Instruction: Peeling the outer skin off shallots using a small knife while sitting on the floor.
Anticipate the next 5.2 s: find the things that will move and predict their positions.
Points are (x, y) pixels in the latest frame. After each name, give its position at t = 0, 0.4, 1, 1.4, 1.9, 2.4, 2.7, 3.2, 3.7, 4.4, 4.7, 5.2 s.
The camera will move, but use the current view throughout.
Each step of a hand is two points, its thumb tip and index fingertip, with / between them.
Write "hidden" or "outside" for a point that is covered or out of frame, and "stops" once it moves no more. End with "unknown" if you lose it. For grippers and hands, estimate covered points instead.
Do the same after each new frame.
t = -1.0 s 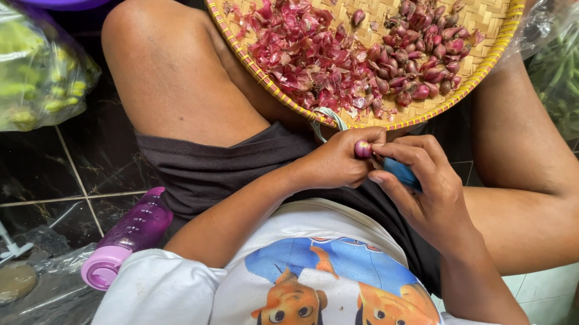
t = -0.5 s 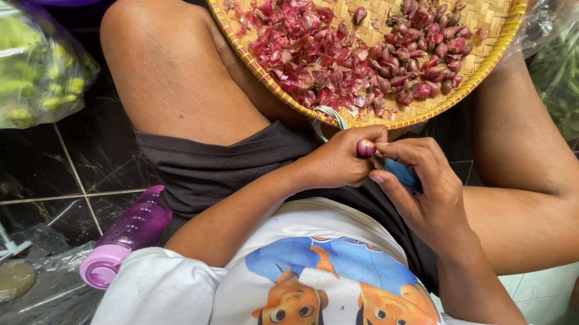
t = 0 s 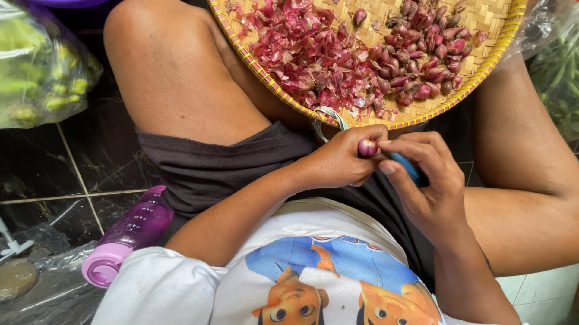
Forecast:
small purple shallot: (367, 148) (368, 148) (369, 149) (369, 151) (367, 149) (369, 145) (368, 150) (368, 149) (370, 151) (369, 154) stops
small blue-handled knife: (404, 165) (404, 173) (415, 153) (405, 178) (401, 179) (399, 173) (399, 178) (401, 177) (402, 179) (409, 170) (412, 175) (415, 163)
left hand: (385, 158)/(372, 154) (378, 166)/(372, 154) (383, 149)/(377, 152) (374, 150)/(390, 135) (370, 152)/(388, 126) (374, 145)/(381, 137) (372, 159)/(380, 157) (372, 160)/(381, 158) (373, 161)/(382, 158) (383, 162)/(379, 161) (383, 169)/(390, 168) (378, 170)/(406, 165)
right hand: (386, 161)/(387, 146) (379, 171)/(385, 149) (406, 149)/(406, 131) (381, 171)/(388, 146) (375, 168)/(382, 148) (382, 166)/(392, 143) (375, 173)/(386, 148) (379, 172)/(387, 147) (380, 176)/(390, 148) (389, 175)/(393, 133) (381, 172)/(372, 156) (376, 161)/(380, 152)

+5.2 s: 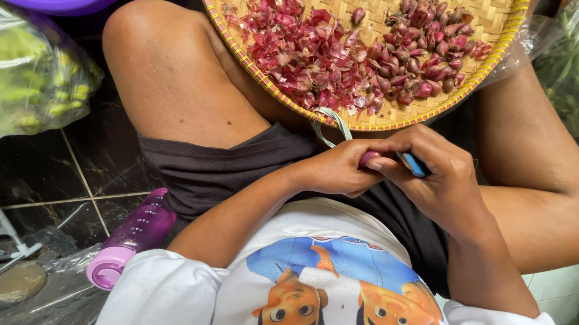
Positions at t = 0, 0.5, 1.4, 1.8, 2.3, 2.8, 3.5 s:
small blue-handled knife: (413, 165) (411, 181) (413, 176) (412, 182) (409, 183) (432, 168) (412, 187)
left hand: (378, 172)/(406, 166) (371, 186)/(393, 182) (378, 180)/(384, 177) (371, 183)/(392, 179) (372, 180)/(378, 173) (380, 174)/(376, 170) (387, 179)/(380, 178)
right hand: (374, 163)/(377, 154) (389, 190)/(390, 155) (392, 180)/(392, 156) (388, 188)/(395, 160) (386, 185)/(389, 158) (411, 158)/(413, 143) (391, 184)/(392, 165)

